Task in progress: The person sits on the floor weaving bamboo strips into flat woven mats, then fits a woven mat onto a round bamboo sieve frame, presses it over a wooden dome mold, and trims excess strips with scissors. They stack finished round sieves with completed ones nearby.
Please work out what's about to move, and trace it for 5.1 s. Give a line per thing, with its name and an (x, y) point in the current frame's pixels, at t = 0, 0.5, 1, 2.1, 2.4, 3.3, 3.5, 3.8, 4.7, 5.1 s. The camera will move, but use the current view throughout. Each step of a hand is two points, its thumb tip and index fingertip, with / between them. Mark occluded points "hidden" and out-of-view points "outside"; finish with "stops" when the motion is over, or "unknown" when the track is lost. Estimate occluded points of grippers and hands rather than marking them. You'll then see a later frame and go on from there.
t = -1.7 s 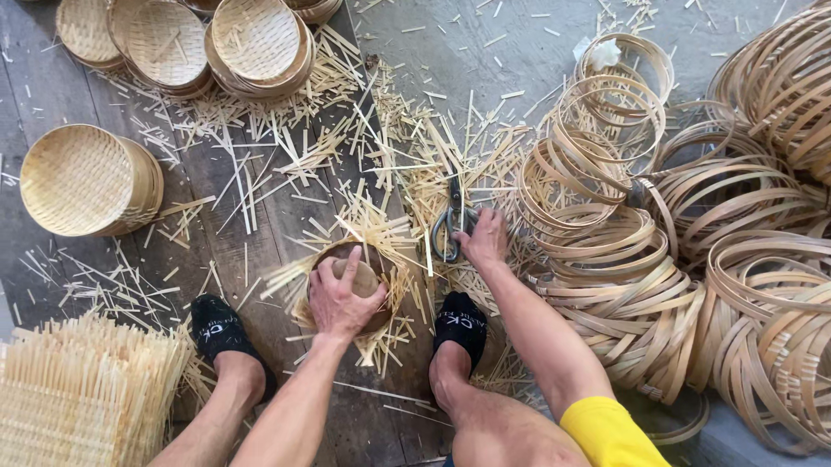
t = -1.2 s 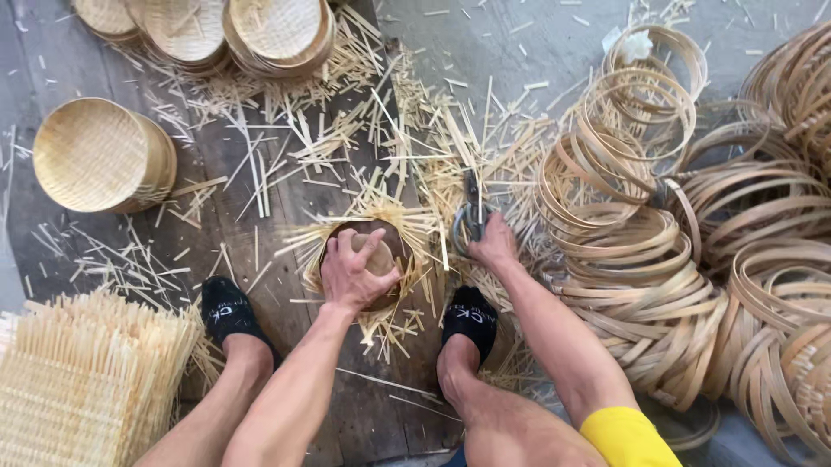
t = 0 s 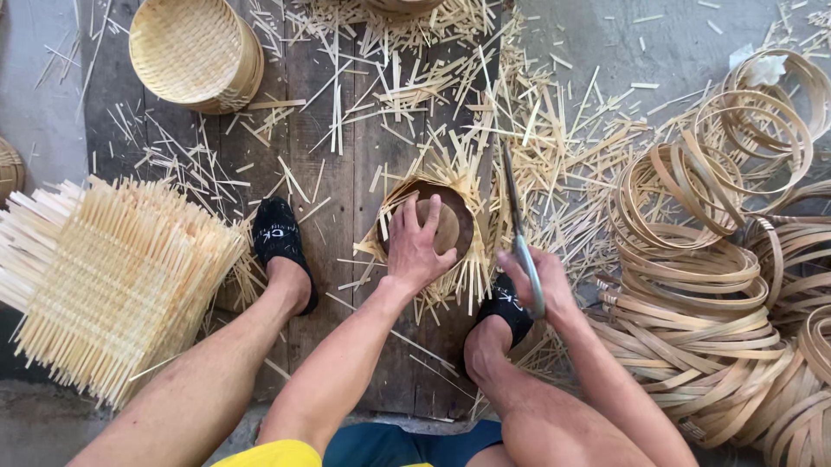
large metal scissors: (518, 236) (510, 230) (509, 220) (500, 211) (511, 216) (530, 216) (503, 208) (517, 220) (526, 224) (515, 225)
left hand: (453, 253)/(435, 194) (466, 253)/(442, 196) (450, 261)/(452, 203) (458, 255)/(445, 201) (439, 264)/(453, 211) (438, 266)/(456, 209) (430, 265)/(459, 211) (460, 255)/(438, 193) (456, 258)/(451, 200) (436, 267)/(460, 216)
right hand: (498, 258)/(512, 277) (539, 245)/(550, 242) (528, 224)/(543, 217) (509, 221)/(535, 213) (525, 217)/(543, 216) (535, 222)/(552, 216) (509, 213)/(537, 202) (536, 213)/(548, 218) (537, 226)/(543, 217) (538, 234)/(544, 219)

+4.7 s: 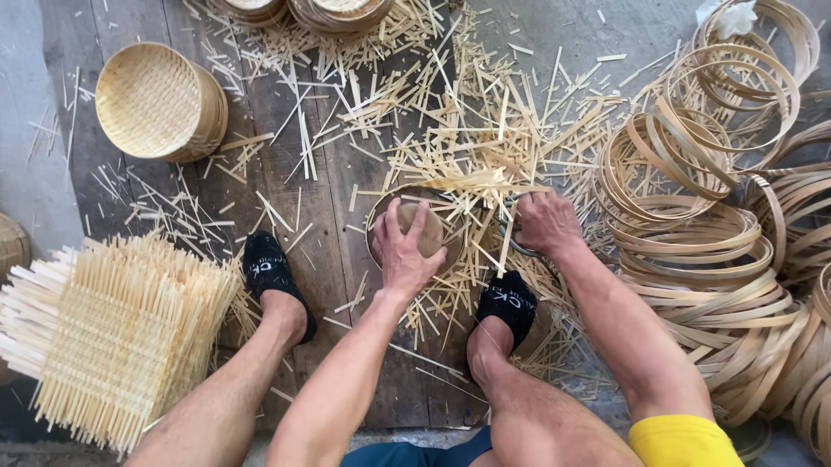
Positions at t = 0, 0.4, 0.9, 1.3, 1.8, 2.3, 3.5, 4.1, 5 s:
large metal scissors: (512, 213) (501, 215) (520, 217) (477, 209) (553, 203) stops
round wooden dome mold: (415, 230) (416, 233) (414, 235) (412, 242) (426, 246) (435, 256) (426, 231) (426, 228) (414, 216)
round woven bamboo sieve: (417, 230) (416, 234) (414, 237) (412, 243) (427, 246) (437, 254) (428, 235) (425, 231) (413, 214)
left hand: (445, 258)/(429, 201) (427, 270)/(442, 215) (412, 275)/(445, 228) (433, 282)/(450, 228) (420, 223)/(388, 199) (450, 219)/(438, 198) (381, 228)/(396, 229) (410, 253)/(414, 251) (383, 244)/(375, 223)
right hand: (525, 213)/(530, 202) (528, 220)/(531, 205) (521, 206)/(536, 206) (505, 200)/(514, 203) (530, 220)/(576, 211) (466, 232)/(471, 229) (471, 245)/(472, 245) (461, 240)/(466, 247) (459, 218)/(453, 236)

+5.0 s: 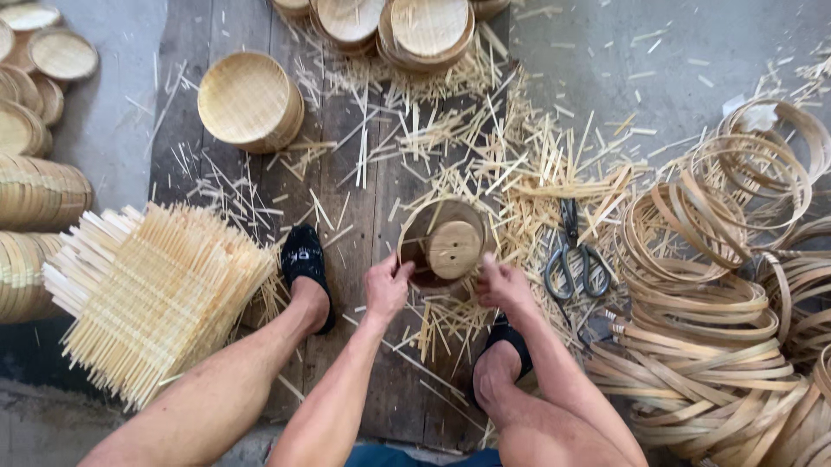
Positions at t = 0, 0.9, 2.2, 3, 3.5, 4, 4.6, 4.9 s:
round wooden dome mold: (445, 244) (473, 276) (493, 311) (465, 258) (466, 244) (438, 233) stops
round woven bamboo sieve: (447, 241) (421, 241) (239, 84) (239, 94) stops
square woven bamboo mat: (153, 304) (153, 304) (153, 304) (153, 304) (159, 290) (159, 285) (109, 225) outside
left hand: (412, 264)/(408, 244) (381, 207)/(401, 222) (271, 121)/(276, 125) (252, 189)/(225, 144) (213, 310)/(179, 278) (197, 318)/(168, 290) (123, 239)/(128, 237) outside
right hand: (487, 253)/(476, 270) (496, 285)/(479, 267) (523, 311)/(506, 293) (492, 273)/(483, 257) (495, 262)/(489, 263) (483, 279)/(473, 280) (485, 273)/(474, 274) (487, 273)/(476, 275)

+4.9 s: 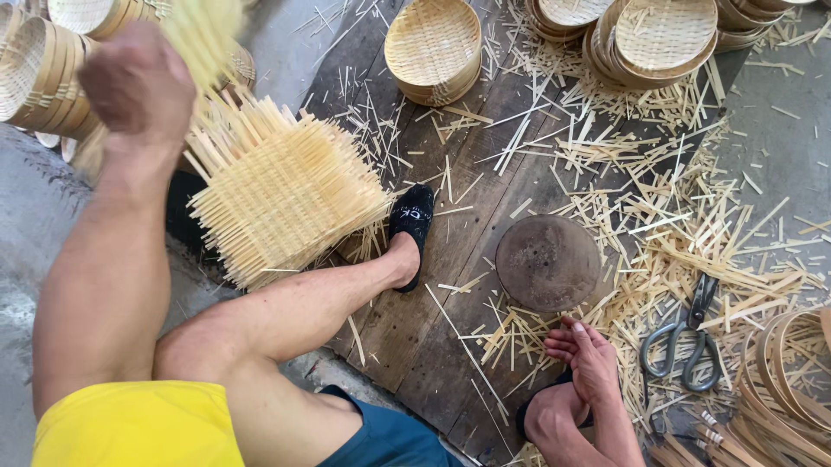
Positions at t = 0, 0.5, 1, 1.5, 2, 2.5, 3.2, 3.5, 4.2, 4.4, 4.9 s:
square woven bamboo mat: (201, 36) (553, 255) (549, 277) (542, 284) (544, 286) (562, 291) stops
thin bamboo hoop: hidden hidden hidden hidden outside outside outside outside (561, 455) (564, 442) (621, 307)
left hand: (156, 43)/(164, 49) (526, 304)/(536, 295) (510, 302)/(558, 293) (504, 334)/(552, 301) (500, 336)/(548, 301) (603, 372)/(621, 329) (717, 420)/(731, 375) (691, 380)/(706, 385) (572, 279)/(547, 356) (560, 270)/(543, 345) (550, 211)/(551, 236)
right hand: (579, 325)/(564, 321) (684, 321)/(620, 307) (595, 315)/(596, 307) (736, 353)/(741, 353) outside outside outside outside (557, 375)/(569, 371) (561, 362)/(565, 353) (770, 344)/(716, 337)

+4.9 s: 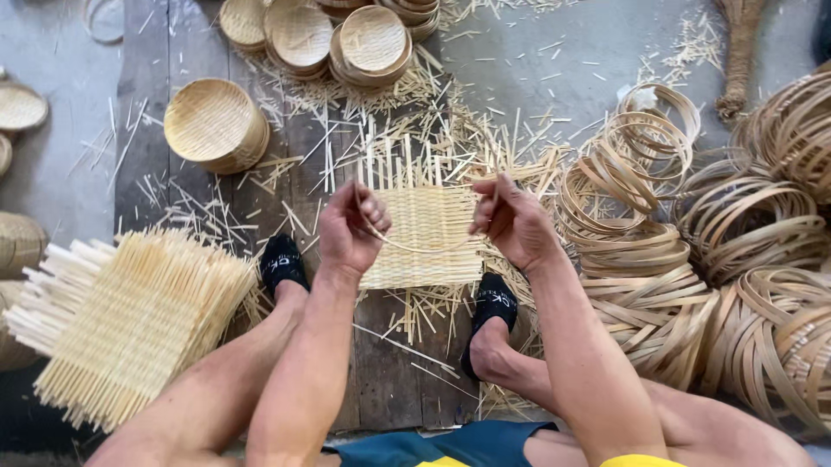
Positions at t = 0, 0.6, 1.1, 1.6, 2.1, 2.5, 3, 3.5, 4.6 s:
thin bamboo hoop: (428, 210) (414, 239) (427, 264) (414, 229) (408, 223) (406, 231) stops
left hand: (348, 177)/(360, 193) (385, 188)/(379, 210) (407, 201)/(397, 219) (356, 185)/(355, 210) (344, 191)/(361, 197) (364, 228)/(362, 225) stops
right hand: (506, 176)/(484, 192) (469, 186)/(482, 212) (453, 208)/(473, 234) (489, 183)/(476, 213) (472, 201)/(472, 199) (449, 228)/(449, 214) (448, 231)/(453, 226) stops

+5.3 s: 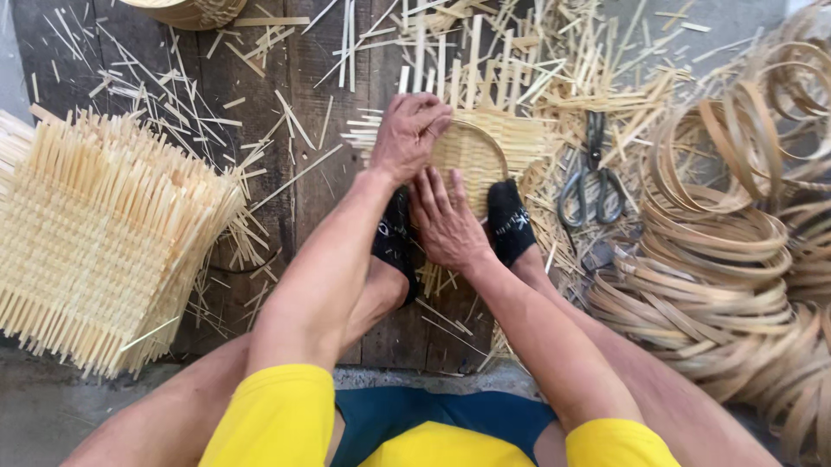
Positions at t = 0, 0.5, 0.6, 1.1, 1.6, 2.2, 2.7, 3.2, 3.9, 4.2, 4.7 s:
square woven bamboo mat: (452, 162) (458, 179) (456, 178) (448, 176) (438, 177) (441, 176) (432, 163) (432, 163) (432, 163) (432, 163) (445, 170)
thin bamboo hoop: (452, 171) (456, 181) (456, 181) (448, 179) (438, 179) (444, 177) (433, 165) (433, 165) (433, 165) (433, 165) (445, 171)
left hand: (458, 119)/(457, 109) (446, 121)/(446, 114) (445, 124)/(450, 113) (446, 112)/(438, 118) (282, 86)/(306, 71) (293, 68)/(295, 78) (261, 219)/(260, 203) (226, 324)/(232, 308) (48, 402)/(56, 384) (179, 281)/(177, 244) (393, 131)/(400, 138)
right hand: (417, 223)/(412, 180) (432, 192)/(433, 163) (451, 149)/(451, 122) (462, 118)/(461, 120) (468, 117)/(465, 152) (386, 120)/(416, 119) (459, 111)/(475, 85) (588, 280)/(599, 277) (731, 248)/(742, 232) (599, 222)/(600, 213) (504, 159)/(500, 171)

